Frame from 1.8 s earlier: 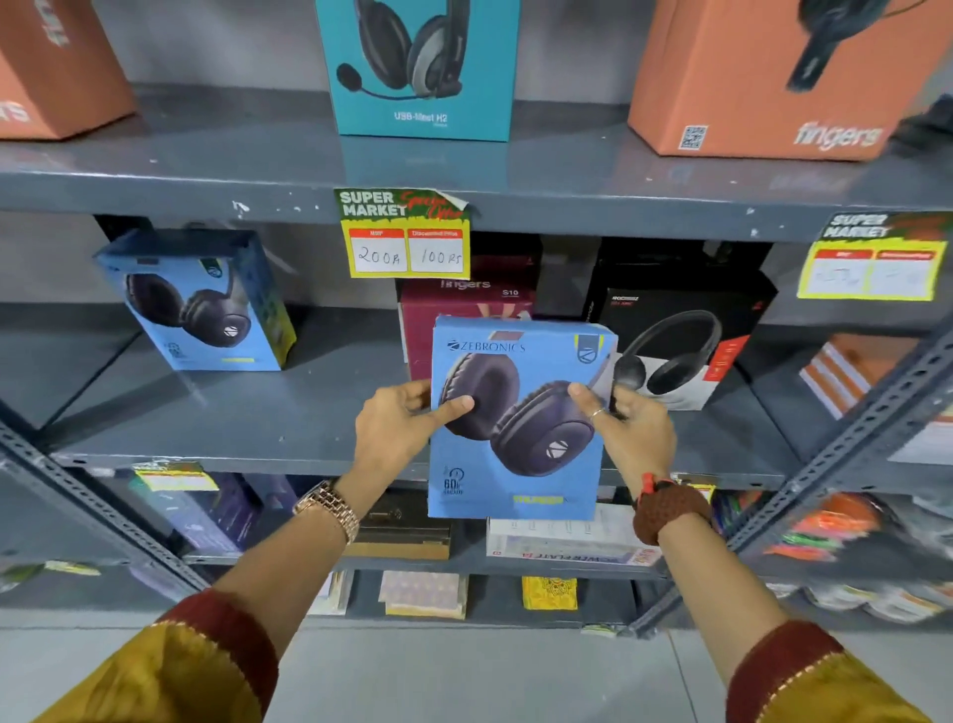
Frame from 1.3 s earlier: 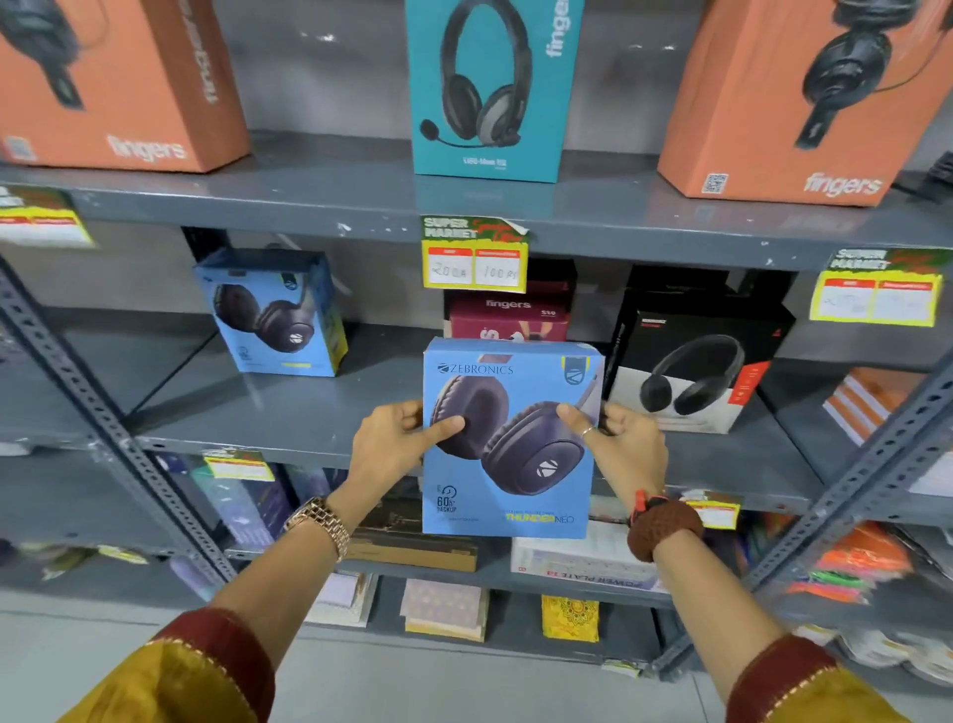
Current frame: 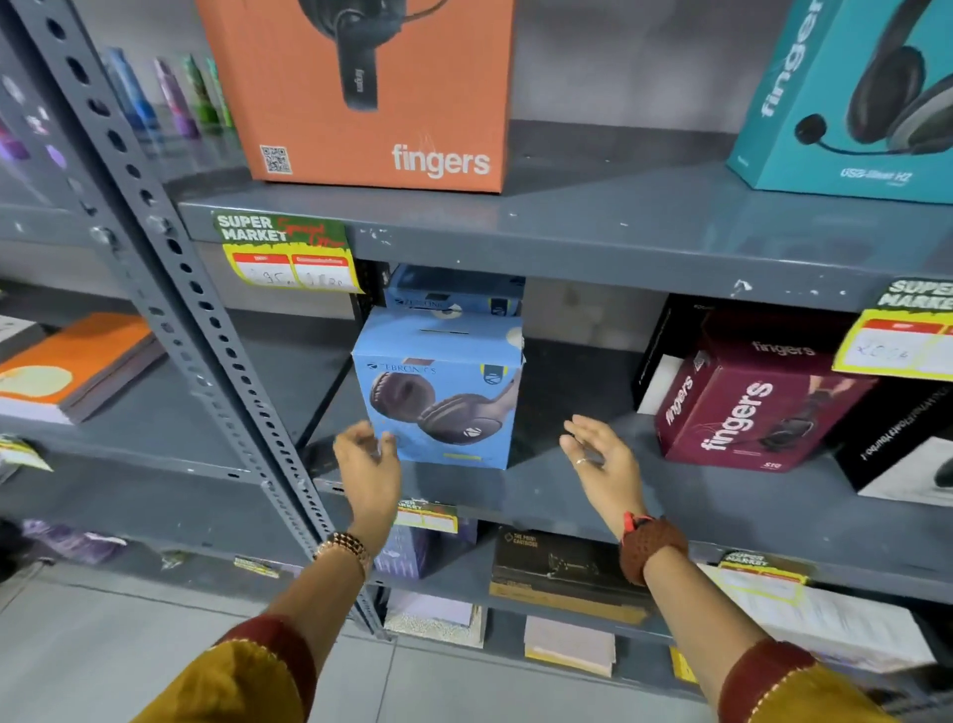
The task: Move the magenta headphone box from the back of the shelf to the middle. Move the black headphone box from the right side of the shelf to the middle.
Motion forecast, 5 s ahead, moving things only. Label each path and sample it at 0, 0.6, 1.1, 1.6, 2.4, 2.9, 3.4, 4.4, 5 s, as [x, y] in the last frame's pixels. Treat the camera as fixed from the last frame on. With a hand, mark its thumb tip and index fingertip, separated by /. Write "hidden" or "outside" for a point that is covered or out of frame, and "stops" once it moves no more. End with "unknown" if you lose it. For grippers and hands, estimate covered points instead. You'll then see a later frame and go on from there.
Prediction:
magenta Fingers headphone box: [759, 400] [759, 400] [786, 417] [832, 514] [618, 410] [609, 409] stops
black and white Rockerz headphone box: [908, 444] [908, 444] [908, 444] [908, 444] [908, 444] [908, 444] [908, 444] outside [855, 471]
left hand: [389, 434]/[374, 428] [699, 430]/[669, 405] [738, 407]/[710, 386] [789, 473]/[727, 437] [579, 458]/[554, 393] [639, 502]/[604, 458] [928, 479]/[873, 436] outside [806, 443]/[761, 429]
right hand: [563, 440]/[569, 420] [849, 450]/[858, 439] [837, 414]/[823, 409] [913, 475]/[893, 468] [680, 431]/[677, 402] [797, 498]/[801, 464] outside outside outside

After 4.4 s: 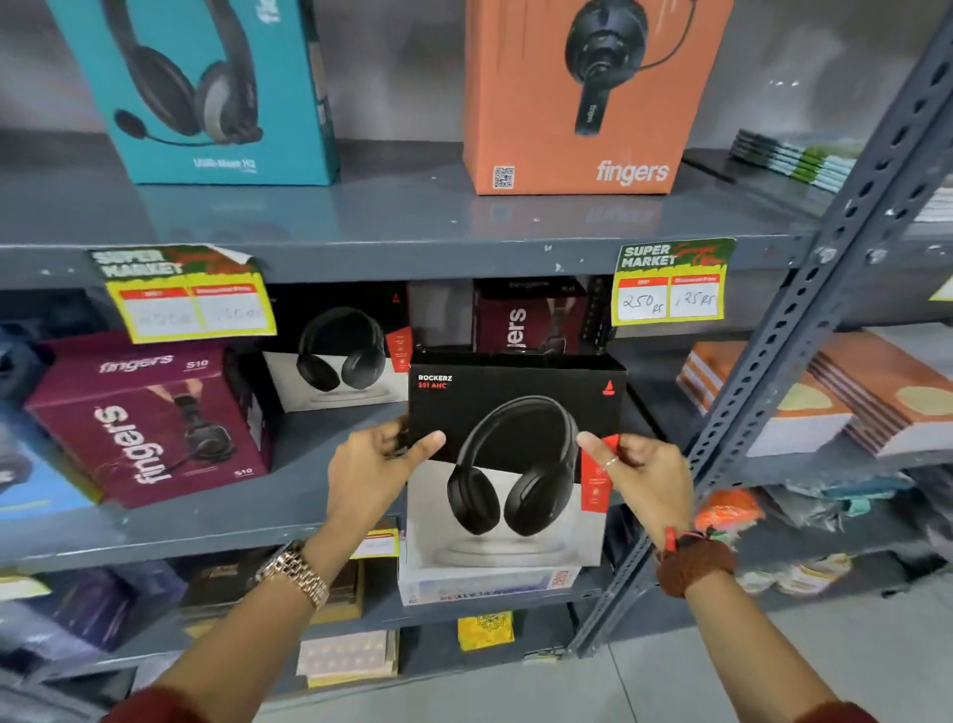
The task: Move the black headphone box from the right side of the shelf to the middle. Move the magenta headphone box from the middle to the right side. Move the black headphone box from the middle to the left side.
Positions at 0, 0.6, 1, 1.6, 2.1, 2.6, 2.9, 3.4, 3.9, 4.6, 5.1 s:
magenta Fingers headphone box: [156, 417] [156, 417] [156, 417] [156, 417] [157, 419] [185, 545] [404, 502] [534, 404] [530, 397] [573, 395] [573, 395]
black and white Rockerz headphone box: [511, 462] [339, 427] [341, 405] [344, 400] [344, 400] [344, 400] [344, 400] [344, 400] [344, 400] [344, 400] [326, 408]
left hand: [441, 434]/[428, 424] [274, 411]/[270, 406] [275, 418]/[259, 385] [33, 482]/[39, 459] outside/[49, 418] outside/[28, 591] [291, 554]/[315, 507] [494, 404]/[500, 383] [490, 395]/[491, 375] [233, 404]/[215, 394] [209, 409]/[228, 400]
right hand: [583, 432]/[602, 471] [434, 402]/[449, 423] [430, 413]/[424, 401] [269, 476]/[285, 464] [166, 387]/[200, 371] [260, 504]/[257, 468] [501, 487]/[492, 458] [621, 392]/[616, 378] [618, 386]/[621, 366] [418, 411]/[442, 389] [429, 512]/[443, 471]

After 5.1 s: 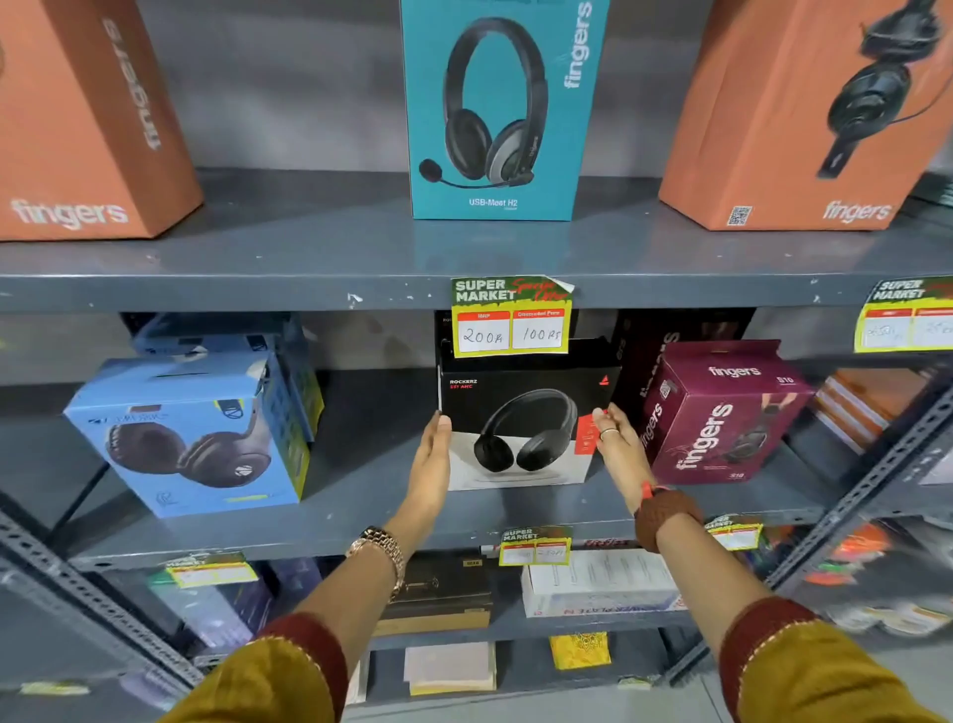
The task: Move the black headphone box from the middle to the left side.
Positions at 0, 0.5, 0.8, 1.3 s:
blue Zebronics headphone box: [191, 437] [191, 437] [191, 437] [246, 430]
left hand: [444, 417]/[438, 410] [414, 444]/[404, 435] [257, 496]/[228, 495] [60, 422]/[115, 423]
right hand: [634, 521]/[632, 484] [590, 477]/[598, 483] [458, 488]/[455, 485] [234, 445]/[275, 415]

